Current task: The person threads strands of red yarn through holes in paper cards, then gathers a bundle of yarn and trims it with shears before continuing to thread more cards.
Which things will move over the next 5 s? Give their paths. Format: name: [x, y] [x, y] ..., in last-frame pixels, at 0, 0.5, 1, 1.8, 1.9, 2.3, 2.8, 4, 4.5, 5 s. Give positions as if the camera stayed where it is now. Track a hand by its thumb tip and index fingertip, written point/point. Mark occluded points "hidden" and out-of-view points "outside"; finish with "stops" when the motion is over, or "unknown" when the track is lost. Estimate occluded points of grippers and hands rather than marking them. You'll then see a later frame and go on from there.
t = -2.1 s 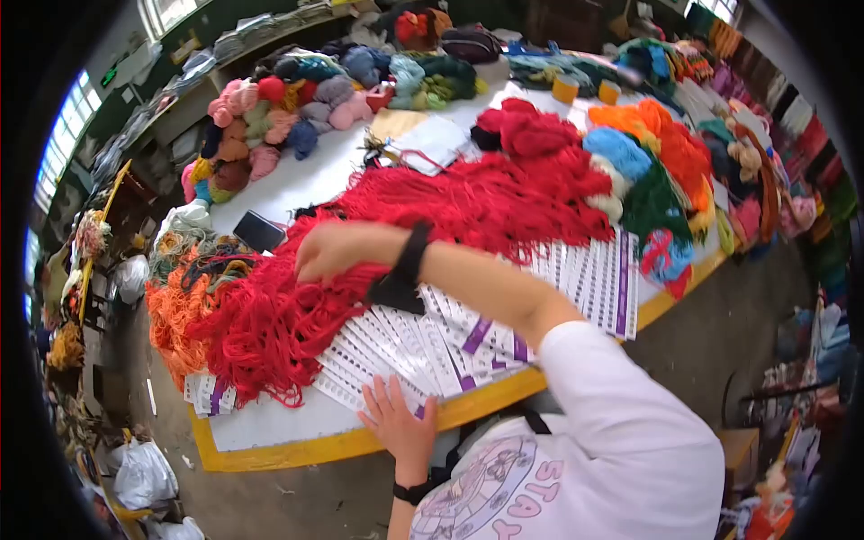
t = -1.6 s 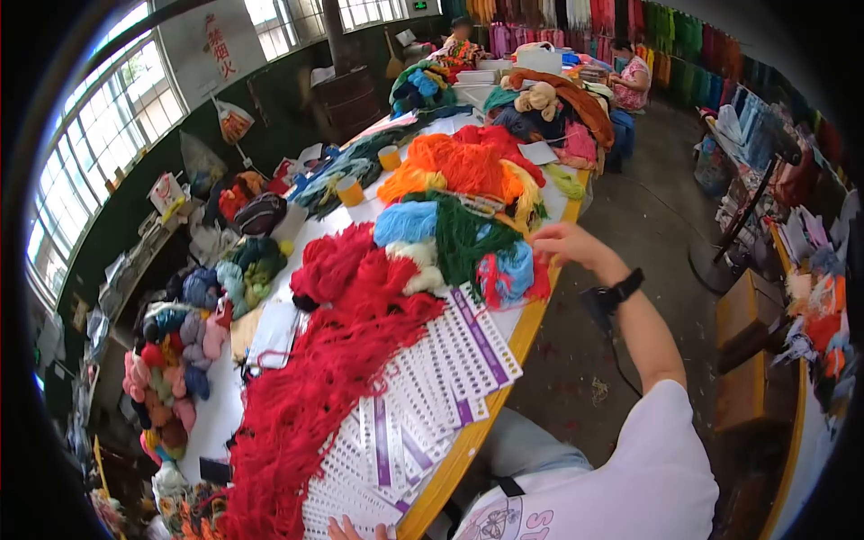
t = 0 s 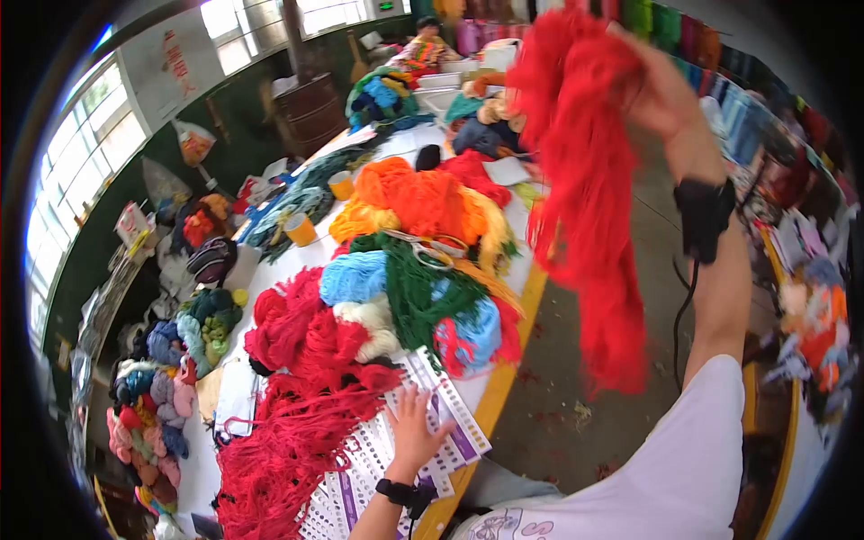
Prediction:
bright red yarn skein: [583, 169] [603, 441] [595, 410] [608, 456] [595, 442] [597, 367] [581, 271] [561, 407] [518, 455] [674, 396]
left hand: [454, 425]/[430, 392] [606, 496]/[597, 458] [559, 445]/[567, 429] [546, 486]/[551, 424] [551, 482]/[577, 431] [581, 431]/[586, 390] [595, 404]/[590, 384] [687, 393]/[671, 391] [686, 511]/[680, 461] [595, 490]/[588, 441]
right hand: [617, 36]/[593, 31] [696, 442]/[683, 431] [710, 344]/[697, 336] [604, 479]/[605, 448] [599, 484]/[593, 453] [625, 398]/[618, 354] [653, 316]/[642, 270] [593, 435]/[578, 427] [554, 433]/[545, 433] [681, 388]/[686, 348]

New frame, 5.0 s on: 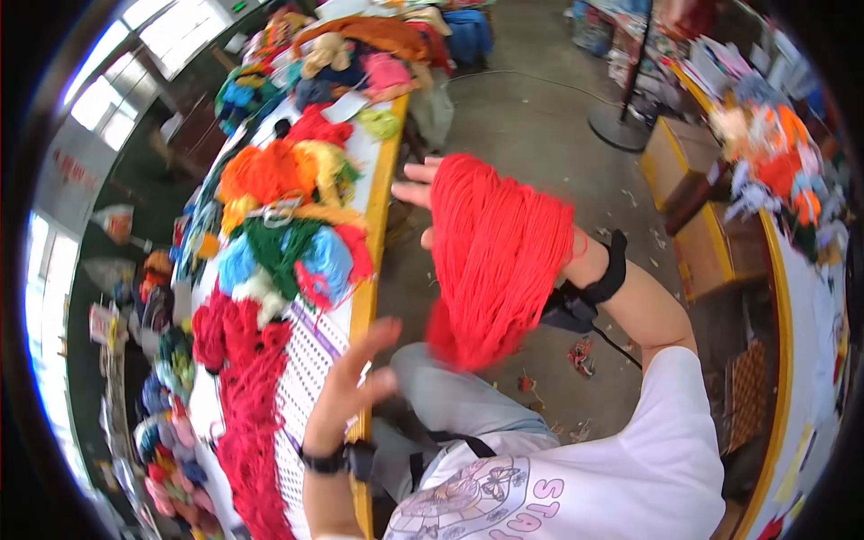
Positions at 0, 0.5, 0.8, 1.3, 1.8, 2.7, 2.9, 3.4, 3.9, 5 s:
bright red yarn skein: [493, 256] [437, 291] [423, 331] [479, 315] [439, 298] [400, 305] [422, 378] [415, 376] [422, 379] [459, 319]
large shears with yellow and silver handles: [274, 212] [274, 212] [274, 212] [274, 212] [274, 212] [274, 212] [274, 212] [268, 215] [300, 207] [516, 345]
left hand: [396, 392]/[388, 336] [450, 385]/[484, 315] [387, 444]/[407, 432] [353, 488]/[356, 474] [384, 469]/[395, 450] [404, 363]/[429, 360] [443, 356]/[455, 366] [444, 368]/[441, 380] [441, 356]/[448, 365] [460, 300]/[470, 307]
right hand: [440, 244]/[410, 194] [396, 311]/[349, 275] [446, 294]/[422, 259] [551, 170]/[532, 145] [517, 139]/[489, 94] [421, 294]/[398, 283] [329, 245]/[332, 242] [275, 217]/[279, 211] [299, 213]/[298, 200] [504, 355]/[506, 313]

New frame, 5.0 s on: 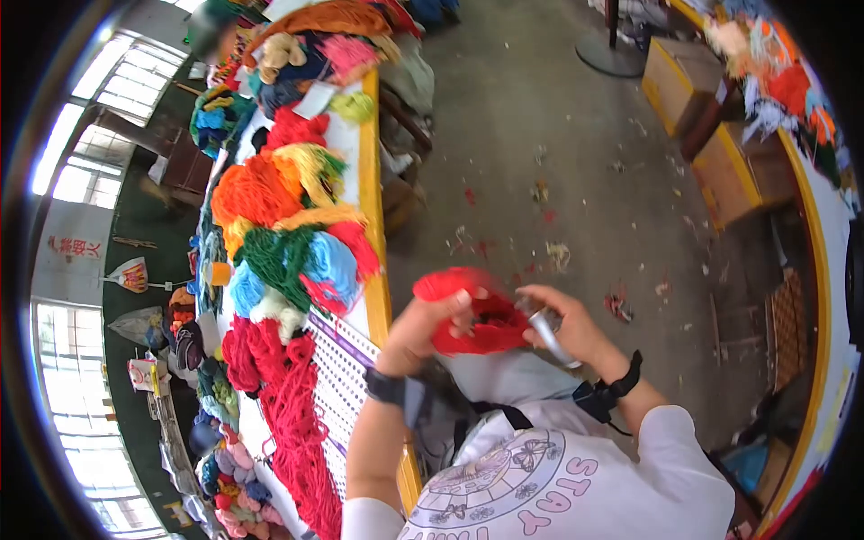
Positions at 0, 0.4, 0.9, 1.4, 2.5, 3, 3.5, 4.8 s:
bright red yarn skein: [470, 310] [483, 308] [476, 305] [485, 314] [487, 322] [472, 309] [488, 306] [476, 308]
large shears with yellow and silver handles: [540, 324] [531, 346] [511, 348] [504, 356] [501, 353] [518, 361] [497, 348] [487, 342]
left hand: [466, 292]/[480, 294] [468, 287]/[476, 309] [469, 306]/[466, 321] [478, 328]/[475, 333] [471, 340]/[458, 354] [434, 280]/[441, 312] [466, 304]/[459, 329] [440, 295]/[442, 308]
right hand: [528, 338]/[523, 291] [554, 343]/[515, 363] [508, 363]/[503, 366] [500, 372]/[498, 373] [498, 362]/[499, 378] [530, 353]/[512, 379] [494, 355]/[494, 374] [491, 345]/[483, 366]

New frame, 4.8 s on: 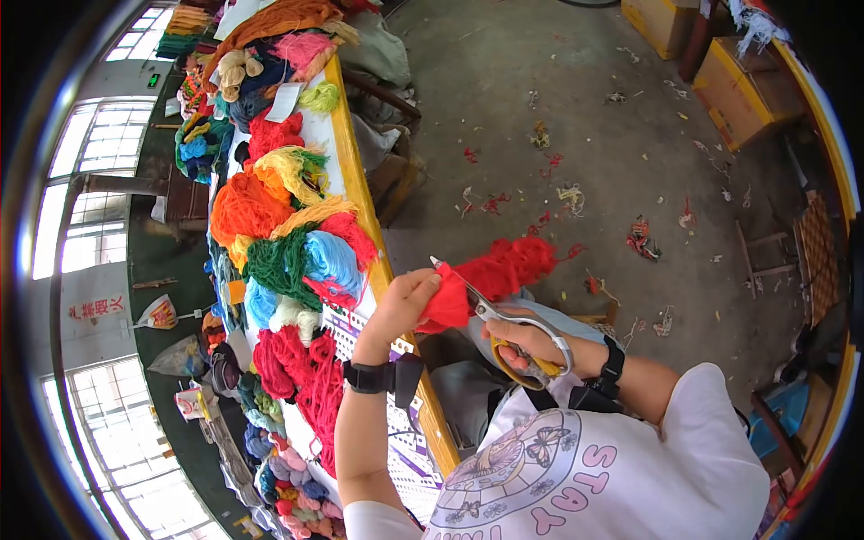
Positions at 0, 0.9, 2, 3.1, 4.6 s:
bright red yarn skein: [475, 281] [394, 296] [392, 305] [403, 316] [483, 293]
large shears with yellow and silver handles: [491, 317] [503, 245] [500, 363] [472, 324] [478, 196]
left hand: [433, 274]/[440, 286] [348, 265]/[375, 256] [428, 314]/[415, 288] [436, 323]/[423, 291] [482, 334]/[482, 321]
right hand: [493, 321]/[492, 343] [476, 291]/[478, 257] [512, 389]/[519, 377] [475, 299]/[477, 349] [493, 207]/[486, 189]

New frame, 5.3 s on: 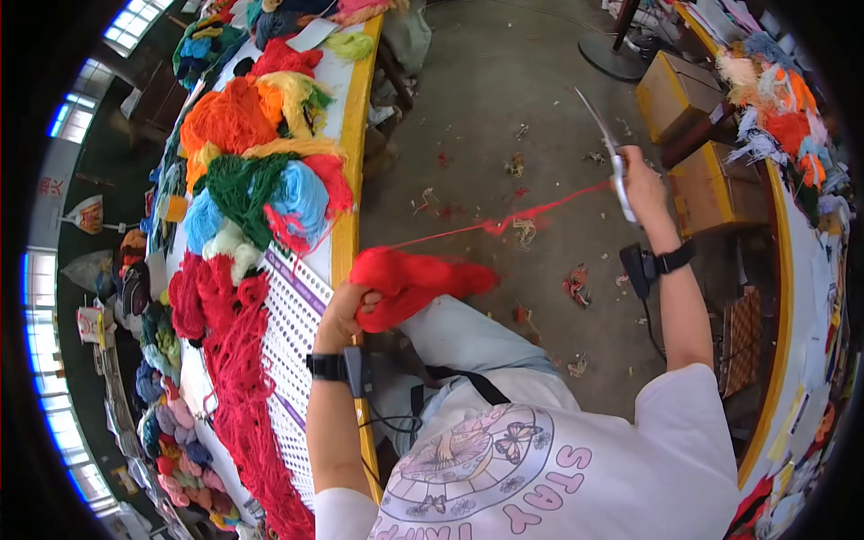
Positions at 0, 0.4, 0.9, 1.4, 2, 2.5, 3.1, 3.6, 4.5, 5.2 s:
bright red yarn skein: [408, 283] [405, 241] [422, 195] [468, 218] [419, 246] [410, 246] [411, 251] [420, 255] [423, 259] [433, 277]
large shears with yellow and silver handles: [616, 162] [512, 193] [507, 107] [532, 114] [530, 292] [515, 291] [502, 282] [502, 288] [494, 286] [548, 208]
left hand: [370, 267]/[376, 272] [372, 201]/[396, 192] [347, 200]/[403, 175] [484, 324]/[501, 315] [461, 252]/[463, 243] [451, 264]/[446, 228] [453, 259]/[448, 233] [448, 265]/[451, 249] [448, 265]/[462, 235] [444, 274]/[448, 279]
right hand: [607, 180]/[611, 160] [502, 244]/[488, 196] [493, 118]/[449, 101] [513, 118]/[507, 122] [557, 318]/[524, 317] [540, 311]/[508, 316] [524, 290]/[494, 310] [521, 308]/[497, 312] [507, 296]/[493, 309] [524, 238]/[526, 203]

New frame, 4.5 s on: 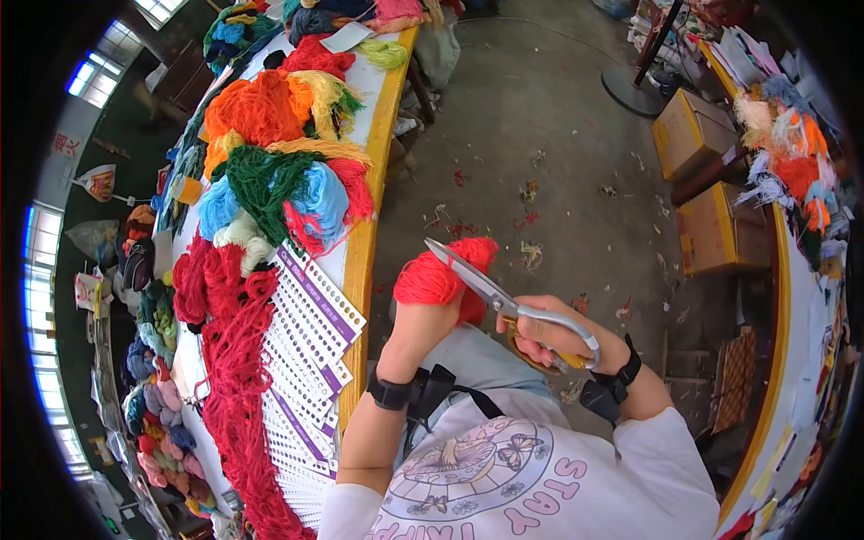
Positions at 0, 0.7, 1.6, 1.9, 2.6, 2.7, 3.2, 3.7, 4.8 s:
bright red yarn skein: [443, 275] [450, 293] [464, 295] [463, 299] [473, 307] [468, 296] [442, 279] [434, 281] [450, 292]
large shears with yellow and silver handles: [510, 308] [566, 240] [517, 242] [536, 240] [589, 237] [576, 240] [532, 291] [516, 334] [547, 267]
left hand: [466, 283]/[484, 256] [461, 292]/[464, 296] [479, 295]/[485, 297] [466, 289]/[481, 294] [479, 304]/[491, 308] [482, 297]/[486, 289] [450, 284]/[452, 268] [444, 288]/[444, 269] [453, 308]/[459, 289]
right hand: [523, 318]/[506, 330] [543, 265]/[546, 233] [497, 273]/[499, 240] [511, 265]/[512, 234] [573, 260]/[562, 225] [570, 272]/[558, 237] [552, 308]/[522, 305] [539, 327]/[503, 353] [577, 249]/[537, 272]

